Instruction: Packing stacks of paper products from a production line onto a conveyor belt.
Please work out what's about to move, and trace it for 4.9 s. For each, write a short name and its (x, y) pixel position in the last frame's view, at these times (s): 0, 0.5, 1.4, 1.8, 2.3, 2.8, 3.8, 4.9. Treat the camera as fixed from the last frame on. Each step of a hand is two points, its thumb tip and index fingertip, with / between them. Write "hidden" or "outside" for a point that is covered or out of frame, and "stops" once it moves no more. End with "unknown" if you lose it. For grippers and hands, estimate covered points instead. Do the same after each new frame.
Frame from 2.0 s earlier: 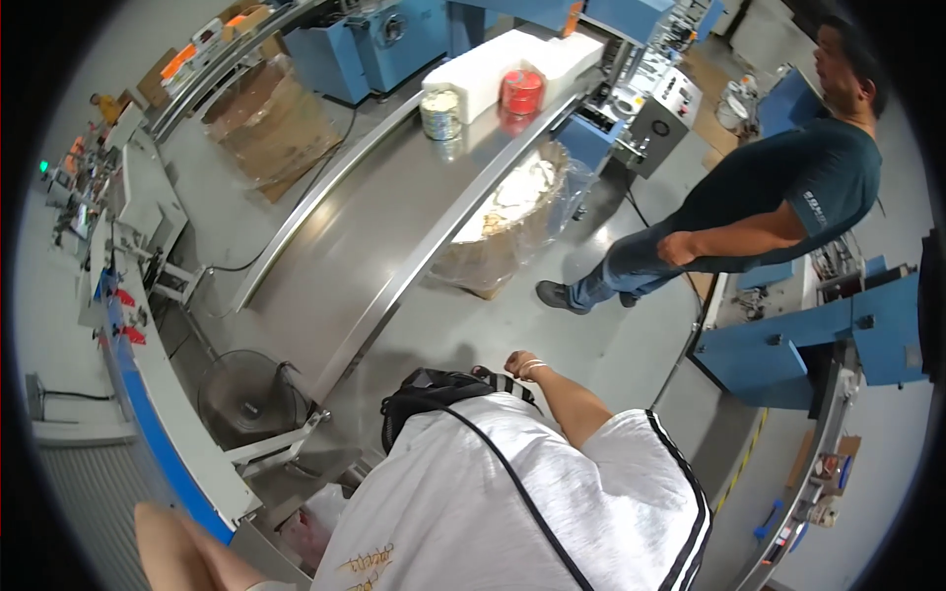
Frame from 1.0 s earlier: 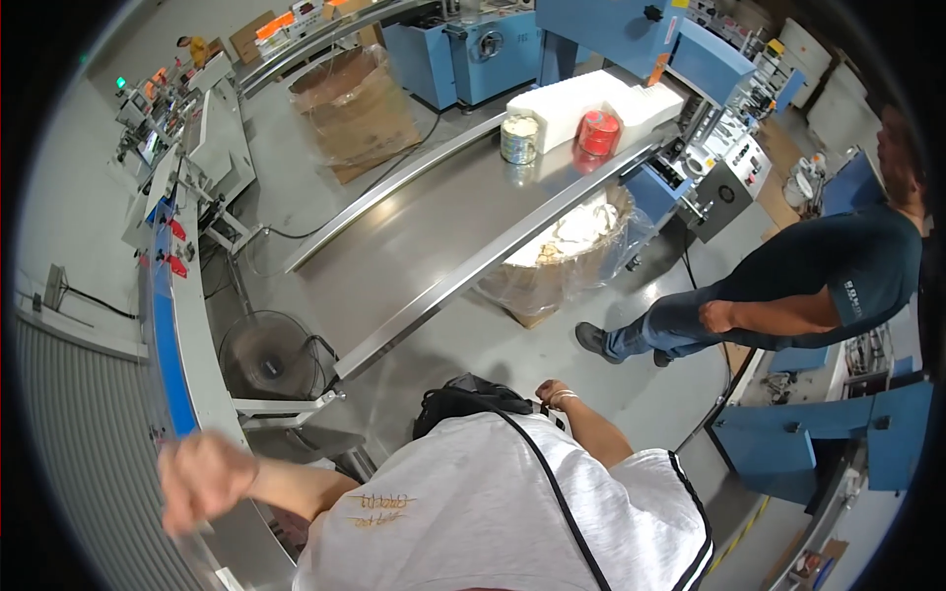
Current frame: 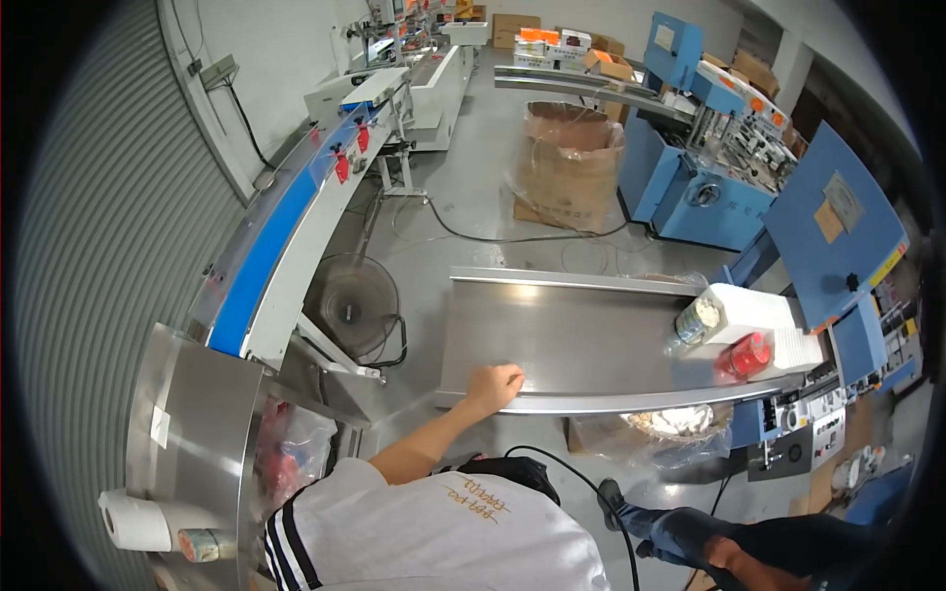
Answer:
silver tin can with pale top: (696, 319) (696, 319) (696, 319) (696, 319) (705, 317) (695, 368) stops
long row of white napkins: (748, 309) (748, 309) (748, 309) (748, 309) (748, 309) (753, 307) (734, 316) (686, 316)
left hand: (523, 379)/(520, 378) (527, 383)/(526, 380) (504, 368)/(501, 367) (644, 368)/(647, 356) (688, 333)/(684, 294) (696, 302)/(688, 315) (704, 308)/(685, 315) (653, 299)/(636, 295)
right hand: (555, 517)/(554, 518) (556, 499)/(552, 501) (642, 413)/(640, 411) (692, 357)/(693, 353) (708, 319)/(705, 316) (715, 322)/(713, 314) (774, 305)/(772, 306) (708, 306)/(716, 318)

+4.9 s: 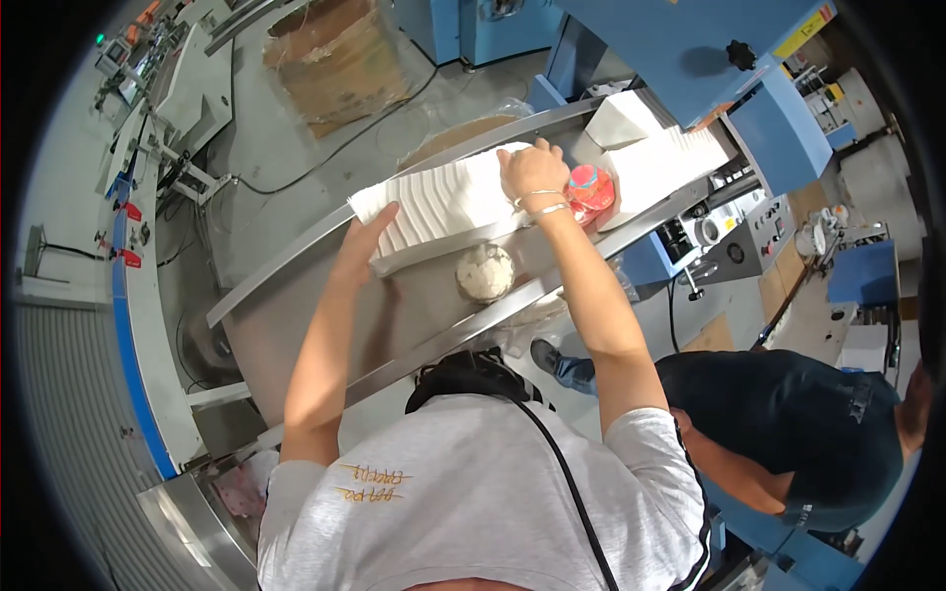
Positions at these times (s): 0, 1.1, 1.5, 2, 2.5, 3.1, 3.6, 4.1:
silver tin can with pale top: (485, 273) (584, 120) (593, 138) (593, 138) (593, 138) hidden hidden hidden
long row of white napkins: (443, 207) (478, 207) (480, 205) (408, 244) (370, 312) (243, 375) (231, 554) (244, 568)
left hand: (398, 202)/(393, 196) (411, 208)/(397, 200) (416, 206)/(405, 197) (355, 258)/(351, 245) (317, 342)/(313, 323) (232, 432)/(232, 416) (237, 584)/(241, 576) outside
right hand: (503, 152)/(528, 159) (573, 119)/(611, 110) (572, 146)/(593, 157) (463, 216)/(487, 217) (412, 290)/(422, 271) (264, 353)/(256, 311) (208, 545)/(208, 541) (212, 551)/(209, 545)

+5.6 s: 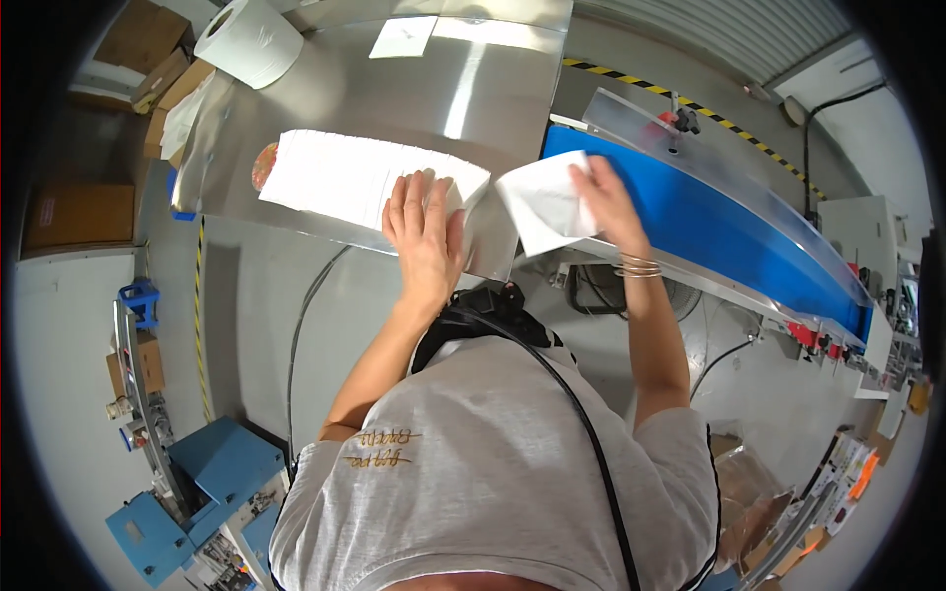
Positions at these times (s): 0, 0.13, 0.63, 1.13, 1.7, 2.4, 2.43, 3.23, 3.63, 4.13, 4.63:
small white napkin stack: (547, 202) (611, 185) (818, 280) (818, 280) (818, 280) (818, 280) (818, 280) hidden hidden hidden hidden
small white napkin stack: hidden hidden (481, 192) (823, 287) (823, 287) (823, 287) (823, 287) (823, 287) hidden hidden hidden
small white napkin stack: hidden hidden hidden (471, 190) (653, 189) (770, 250) (770, 250) (770, 250) (770, 250) hidden hidden
small white napkin stack: hidden hidden hidden hidden hidden hidden hidden (340, 172) (595, 169) (761, 243) (761, 243)
small white napkin stack: hidden hidden hidden hidden hidden hidden hidden hidden hidden (467, 179) (793, 265)
left hand: (458, 216)/(449, 184) (450, 214)/(449, 188) (457, 221)/(452, 188) (443, 219)/(452, 197) (429, 216)/(433, 195) (416, 215)/(420, 192) (416, 216)/(420, 193) (409, 212)/(409, 192) (393, 210)/(394, 188) (384, 203)/(379, 177) (386, 206)/(389, 178)
right hand: (571, 175)/(572, 177) (633, 166)/(642, 175) (507, 201)/(502, 177) (544, 198)/(552, 157) (625, 176)/(650, 161) (576, 175)/(596, 147) (540, 185)/(550, 147) (464, 192)/(464, 152) (630, 170)/(660, 173) (517, 160)/(527, 160) (445, 188)/(440, 153)

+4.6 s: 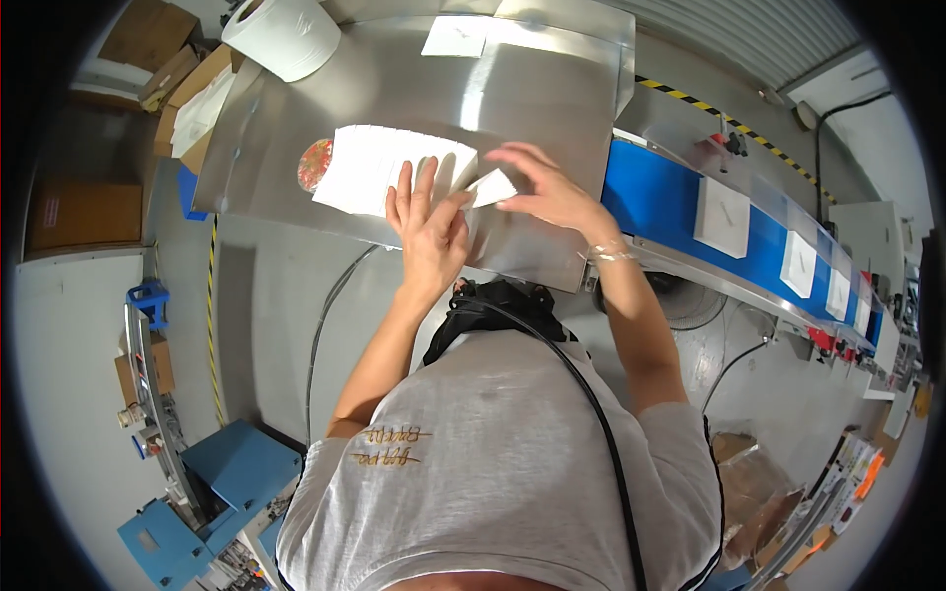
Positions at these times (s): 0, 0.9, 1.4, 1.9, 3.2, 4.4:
small white napkin stack: (491, 188) (775, 249) (775, 249) (775, 249) (775, 249) hidden
small white napkin stack: hidden (488, 196) (692, 204) (692, 204) (692, 204) hidden
small white napkin stack: hidden hidden (458, 175) (641, 177) (793, 253) (793, 253)
small white napkin stack: hidden hidden hidden hidden (459, 173) (817, 267)
left hand: (455, 216)/(461, 187) (435, 208)/(431, 179) (429, 214)/(437, 190) (415, 205)/(417, 180) (393, 197)/(385, 169) (379, 196)/(382, 173)
right hand: (512, 198)/(506, 162) (515, 182)/(516, 168) (538, 185)/(545, 146) (652, 173)/(666, 176) (524, 165)/(529, 156) (606, 157)/(633, 138)

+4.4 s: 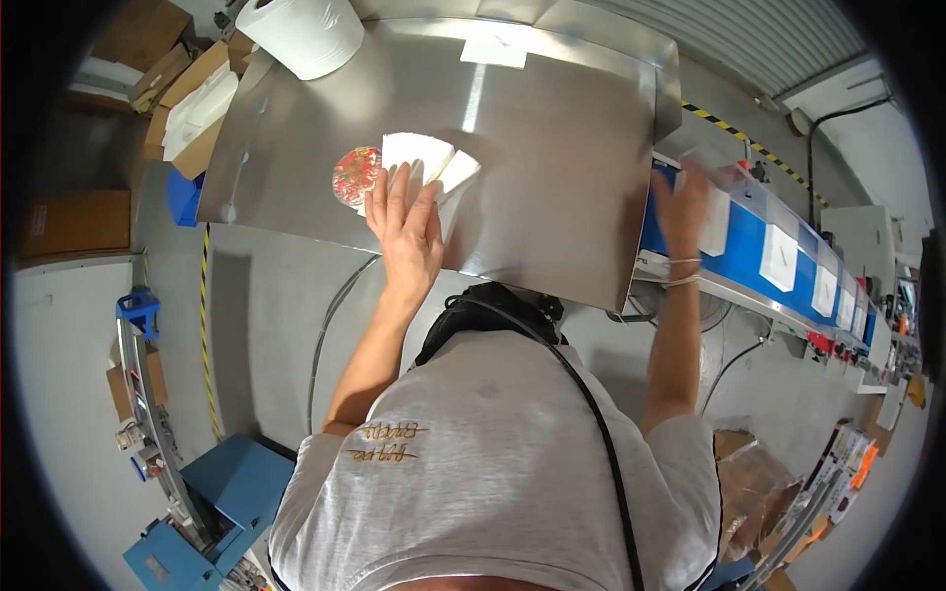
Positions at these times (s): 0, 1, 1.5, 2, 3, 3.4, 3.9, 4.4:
long row of white napkins: (414, 170) (411, 162) (471, 180) (496, 182) hidden hidden hidden hidden
small white napkin stack: (709, 219) (807, 266) (807, 266) (807, 266) (807, 266) hidden hidden hidden
small white napkin stack: hidden (446, 173) (675, 203) (832, 298) stops
small white napkin stack: hidden hidden hidden (525, 208) (786, 264) stops
small white napkin stack: hidden hidden hidden hidden (696, 288) (724, 230) (785, 267) (807, 294)
left hand: (425, 211)/(431, 187) (419, 206)/(420, 181) (447, 209)/(444, 171) (489, 224)/(501, 202) (625, 231)/(644, 226) (655, 234)/(668, 194) (559, 243)/(564, 216) (568, 263)/(575, 259)
right hand: (643, 177)/(669, 160) (493, 185)/(488, 146) (691, 191)/(701, 194) (540, 226)/(547, 180) (688, 224)/(644, 218) (720, 213)/(717, 212) (759, 273)/(774, 281) (586, 346)/(592, 345)

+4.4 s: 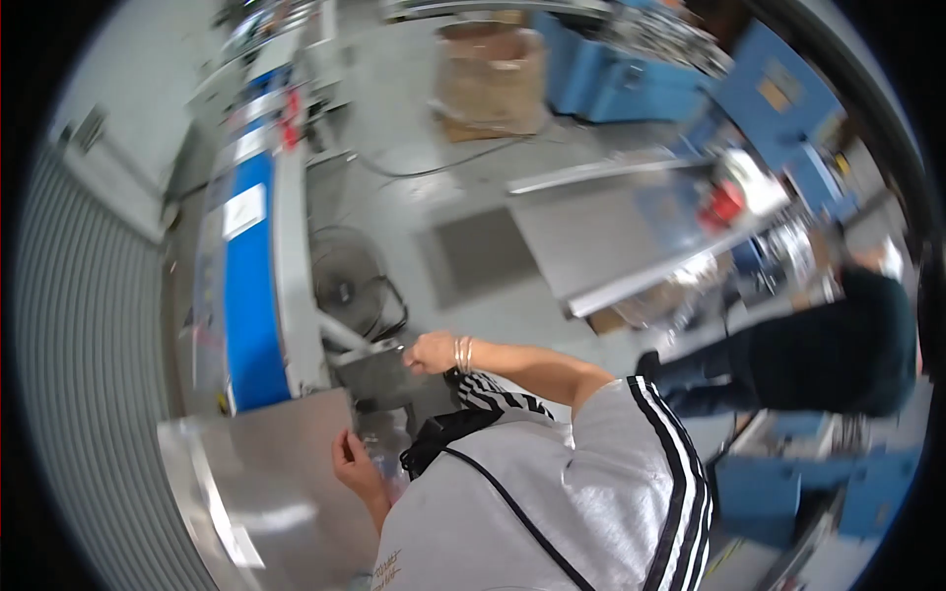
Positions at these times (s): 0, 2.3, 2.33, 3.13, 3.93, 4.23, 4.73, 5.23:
left hand: (350, 436)/(346, 429) (316, 382)/(294, 387) (319, 382)/(298, 387) (325, 376)/(295, 376) (348, 363)/(316, 359) (344, 375)/(311, 372) unknown
right hand: (413, 369)/(411, 363) (585, 454)/(583, 453) (585, 454)/(583, 452) (557, 444)/(556, 441) (551, 447)/(551, 445) (550, 440)/(552, 437) (555, 450)/(558, 447) (557, 454)/(558, 452)

